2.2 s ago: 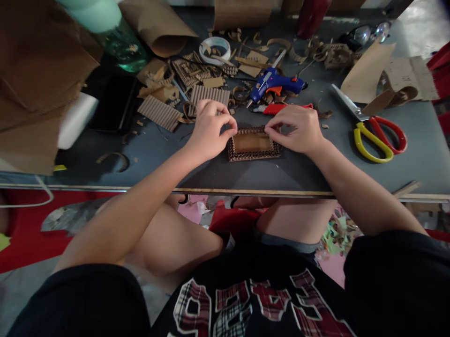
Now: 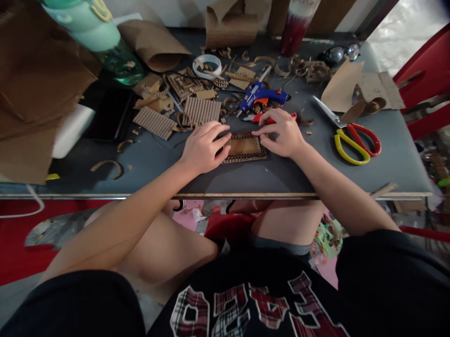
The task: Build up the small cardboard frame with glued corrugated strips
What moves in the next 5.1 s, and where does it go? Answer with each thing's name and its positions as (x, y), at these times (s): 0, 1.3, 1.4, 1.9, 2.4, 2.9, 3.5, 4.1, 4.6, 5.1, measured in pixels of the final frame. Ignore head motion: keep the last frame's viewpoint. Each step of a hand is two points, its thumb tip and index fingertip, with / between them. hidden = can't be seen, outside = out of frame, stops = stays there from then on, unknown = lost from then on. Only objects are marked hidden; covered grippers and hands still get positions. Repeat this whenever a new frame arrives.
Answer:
left hand: (229, 148)/(232, 138) (232, 158)/(231, 129) (232, 159)/(231, 130) (234, 161)/(235, 130) (234, 161)/(236, 133) (230, 138)/(229, 142) (231, 136)/(230, 142) (239, 163)/(239, 123) (241, 166)/(243, 129) (241, 160)/(236, 126)
right hand: (259, 135)/(252, 137) (260, 133)/(250, 127) (261, 133)/(252, 127) (252, 138)/(247, 127) (258, 138)/(256, 136) (255, 141)/(252, 144) (252, 140)/(251, 143) (257, 137)/(252, 135) (253, 139)/(252, 138) (259, 126)/(259, 132)

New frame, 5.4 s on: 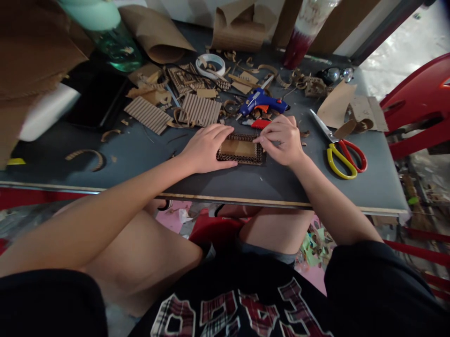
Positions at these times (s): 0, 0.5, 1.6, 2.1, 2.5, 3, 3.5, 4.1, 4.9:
blue hot glue gun: (261, 101) (261, 101) (261, 101) (258, 102) (266, 83) (267, 106) (260, 111) stops
short corrugated cardboard strip: (248, 138) (248, 138) (265, 146) stops
left hand: (236, 164)/(235, 130) (237, 164)/(235, 131) (233, 173)/(238, 128) (225, 176)/(227, 130) (226, 173)/(228, 131) (225, 170)/(227, 131) (225, 172)/(229, 137) stops
right hand: (257, 137)/(254, 146) (257, 137)/(257, 146) (270, 124)/(266, 113) (259, 116)/(272, 96) (263, 98)/(272, 90) (260, 116)/(267, 99) (257, 121)/(260, 106) (260, 119)/(260, 106) (264, 118)/(262, 110)

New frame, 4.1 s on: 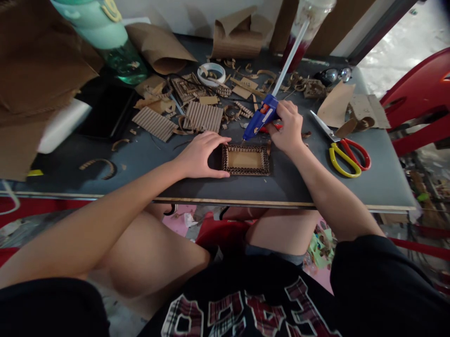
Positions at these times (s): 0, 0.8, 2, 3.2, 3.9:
blue hot glue gun: (262, 116) (262, 117) (271, 114) stops
right hand: (261, 123)/(261, 110) (265, 121)/(263, 113) (268, 124)/(271, 111) (266, 122)/(266, 113) (270, 119)/(266, 111)

